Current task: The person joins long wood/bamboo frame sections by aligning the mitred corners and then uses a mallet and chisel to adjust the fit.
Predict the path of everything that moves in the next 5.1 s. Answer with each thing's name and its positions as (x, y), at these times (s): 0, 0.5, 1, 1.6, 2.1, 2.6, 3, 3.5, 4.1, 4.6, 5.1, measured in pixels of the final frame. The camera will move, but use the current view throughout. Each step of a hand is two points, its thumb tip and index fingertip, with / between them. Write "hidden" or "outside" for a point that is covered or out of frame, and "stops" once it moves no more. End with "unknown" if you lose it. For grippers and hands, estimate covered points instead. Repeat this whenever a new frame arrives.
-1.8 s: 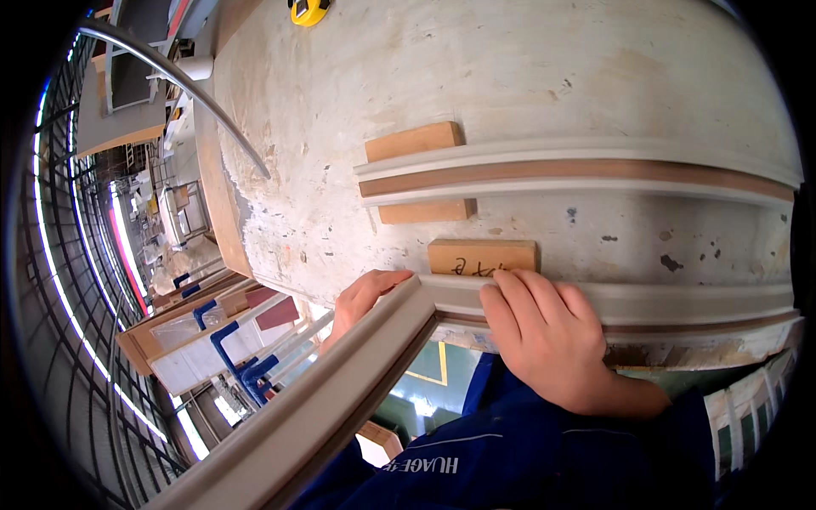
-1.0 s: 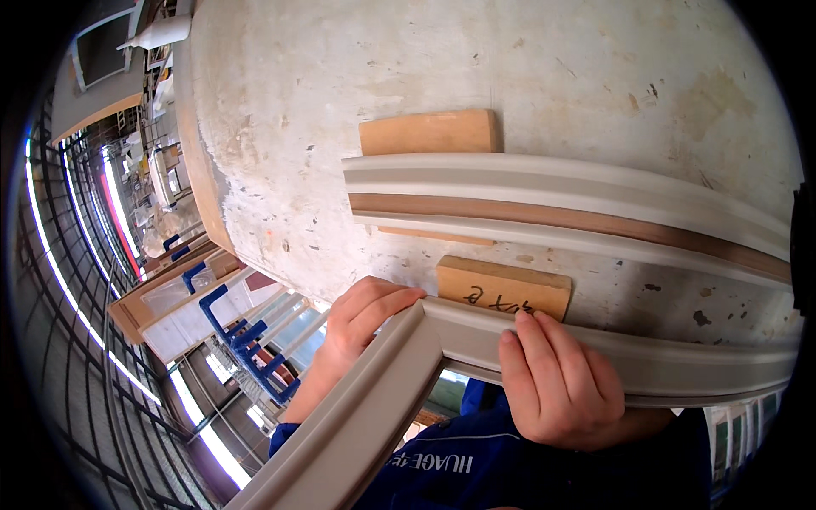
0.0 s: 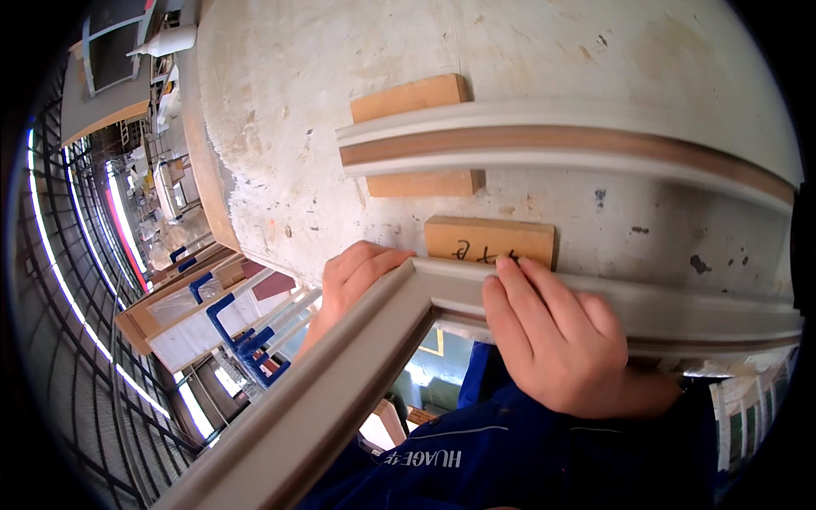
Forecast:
short grey wooden frame section: (312, 389) (240, 282) (361, 159) outside (160, 327) (106, 152) (147, 23) (170, 7) hidden outside (322, 37)
left hand: (413, 287)/(410, 257) (404, 248)/(398, 236) (426, 225)/(413, 207) (445, 220)/(432, 203) (236, 265)/(256, 215) (186, 214)/(193, 172) (284, 119)/(249, 71) (319, 141)/(291, 89) (398, 158)/(370, 108) (387, 146)/(363, 107) (378, 141)/(362, 103)
right hand: (502, 314)/(498, 298) (502, 275)/(512, 265) (513, 266)/(531, 231) (422, 312)/(420, 203) (198, 304)/(148, 291) (65, 190)/(44, 208) (444, 123)/(411, 56) (417, 139)/(406, 86) (399, 150)/(401, 105) (369, 138)/(380, 90) (357, 142)/(366, 88)

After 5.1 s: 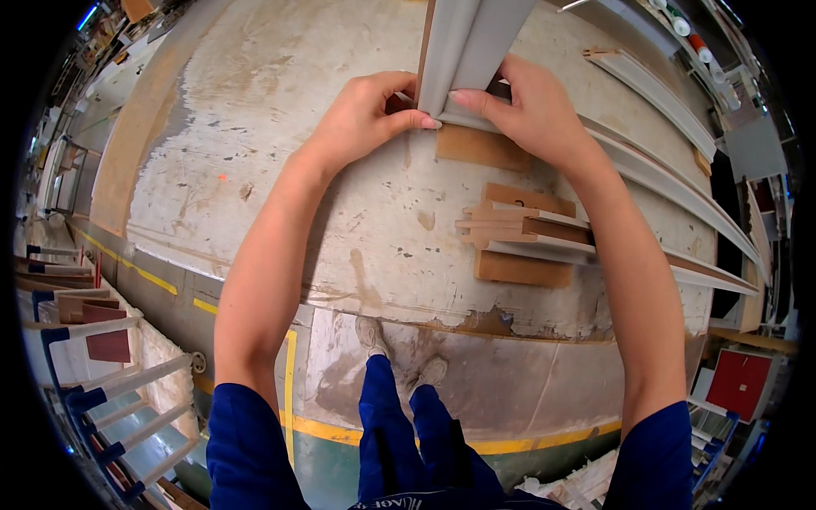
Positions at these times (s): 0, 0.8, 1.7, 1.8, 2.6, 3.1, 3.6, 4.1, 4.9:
short grey wooden frame section: (469, 32) (465, 51) (470, 49) (469, 49) (465, 53) (461, 58) stops
right hand: (460, 96)/(470, 75) (460, 92)/(470, 73) (462, 95)/(474, 76) (461, 95)/(474, 76) (487, 99)/(485, 76) (484, 97)/(482, 78) (476, 102)/(477, 75) (474, 104)/(480, 77) (481, 97)/(476, 74)

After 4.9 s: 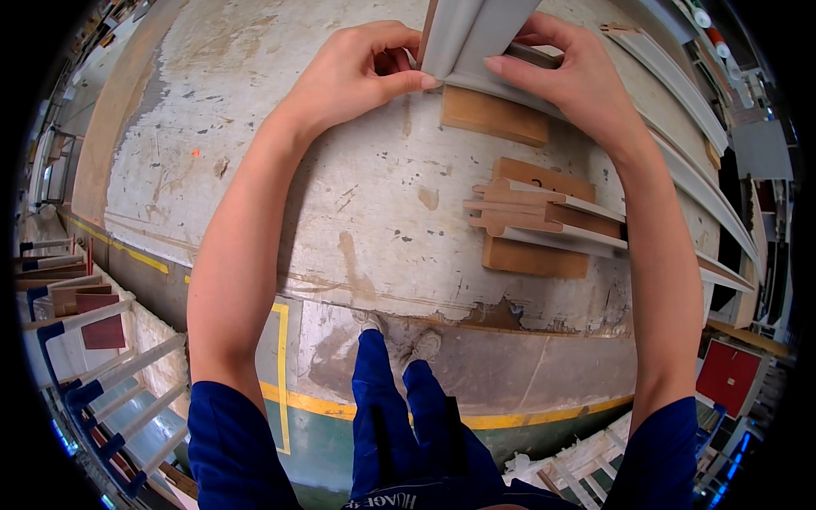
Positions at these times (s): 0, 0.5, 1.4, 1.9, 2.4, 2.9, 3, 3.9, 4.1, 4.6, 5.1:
short grey wooden frame section: (474, 20) (480, 19) (495, 12) outside outside (117, 16) (116, 29) (252, 145) (328, 123) (411, 104) (400, 106)
left hand: (430, 83)/(426, 57) (430, 83)/(426, 61) (434, 85)/(428, 63) (436, 103)/(439, 73) (393, 106)/(398, 87) (390, 108)/(403, 79) (393, 107)/(408, 77) (401, 117)/(409, 78) (406, 119)/(417, 79) (412, 113)/(420, 83) (413, 114)/(420, 80)
right hand: (497, 61)/(490, 35) (492, 64)/(489, 35) (483, 69)/(491, 40) (489, 88)/(498, 56) (452, 86)/(466, 69) (441, 96)/(455, 75) (446, 97)/(458, 74) (484, 96)/(490, 82) (491, 90)/(489, 74) (506, 97)/(498, 82) (493, 87)/(486, 69)

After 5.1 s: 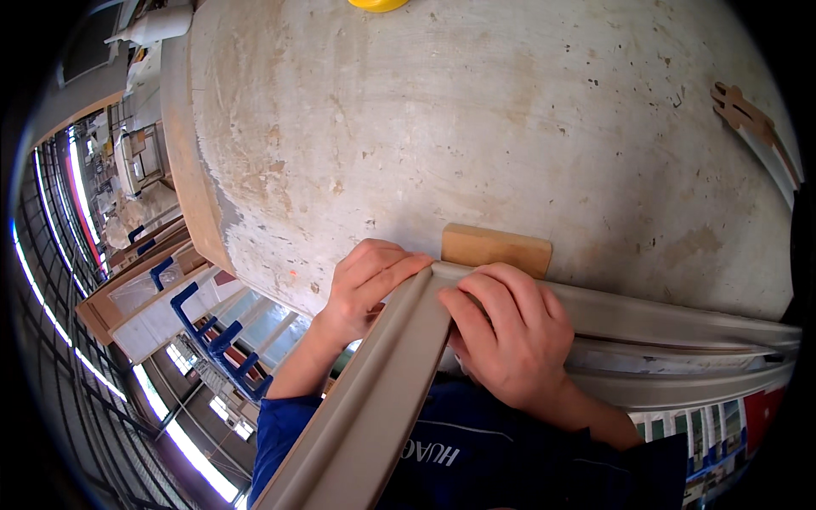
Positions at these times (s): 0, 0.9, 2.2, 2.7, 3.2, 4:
short grey wooden frame section: (370, 402) (347, 399) (285, 259) (293, 261) (275, 267) (300, 256)
left hand: (418, 294)/(424, 257) (419, 288)/(424, 253) (336, 270)/(324, 253) (339, 280)/(326, 256) (338, 276)/(323, 253) (365, 254)/(356, 239)
right hand: (466, 310)/(461, 297) (469, 321)/(461, 286) (357, 280)/(353, 264) (111, 486)/(117, 483) (157, 480)/(157, 482) unknown

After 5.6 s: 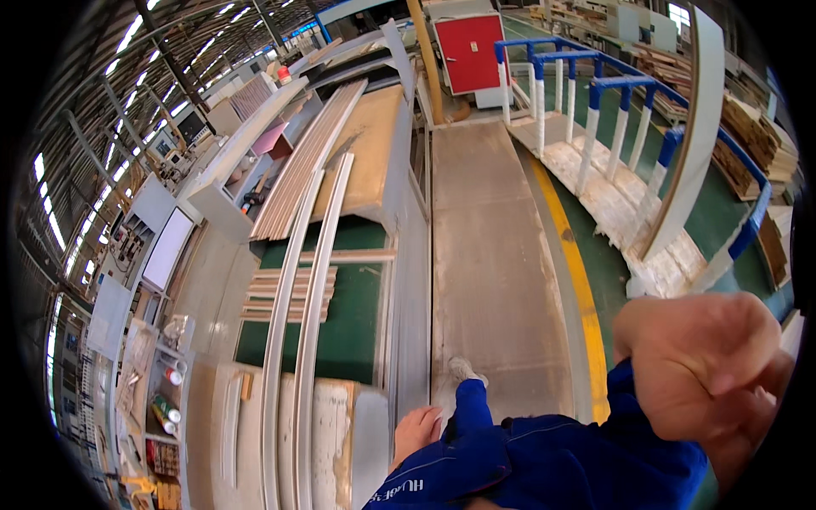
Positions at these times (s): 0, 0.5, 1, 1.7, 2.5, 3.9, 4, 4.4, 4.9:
black mallet with wooden handle: hidden (263, 177) (263, 177) (258, 221) (265, 206) (413, 383) (397, 425) outside outside
left hand: (440, 421)/(439, 410) (394, 257)/(394, 247) (289, 190)/(289, 193) (260, 219)/(251, 238) (259, 209)/(261, 225) (426, 373)/(412, 421) (415, 419)/(399, 461) outside outside
right hand: (726, 433)/(708, 472) (518, 85)/(512, 88) (377, 157)/(382, 157) (373, 163)/(377, 162) (369, 168)/(375, 167) (436, 350)/(434, 360) (422, 393)/(417, 397) (358, 503)/(351, 498) outside

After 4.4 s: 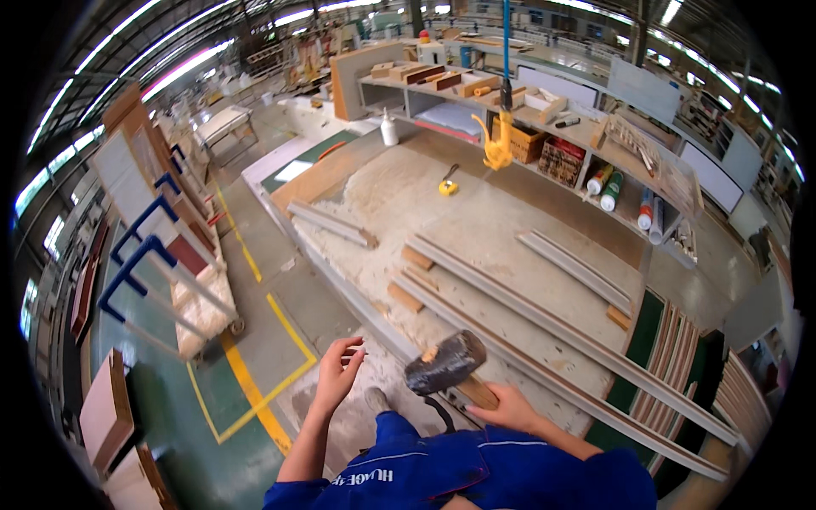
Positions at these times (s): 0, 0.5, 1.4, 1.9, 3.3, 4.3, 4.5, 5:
black mallet with wooden handle: (456, 372) (465, 315) (420, 308) (411, 269) (398, 282) (387, 210) (346, 164) (353, 170)
chisel with orange handle: (482, 91) (482, 91) (458, 82) (365, 193) (365, 213) (373, 224) stops
left hand: (362, 352)/(360, 339) (448, 129)/(450, 124) (453, 65)/(455, 60) (377, 186)/(377, 184) (374, 232)/(375, 231) (377, 239)/(378, 237) stops
right hand: (469, 411)/(474, 395) (430, 338)/(440, 343) (393, 324)/(405, 331) (385, 301)/(390, 306) (371, 312)/(375, 319) (374, 247)/(394, 244) (349, 204)/(364, 194) (356, 212)/(369, 202)

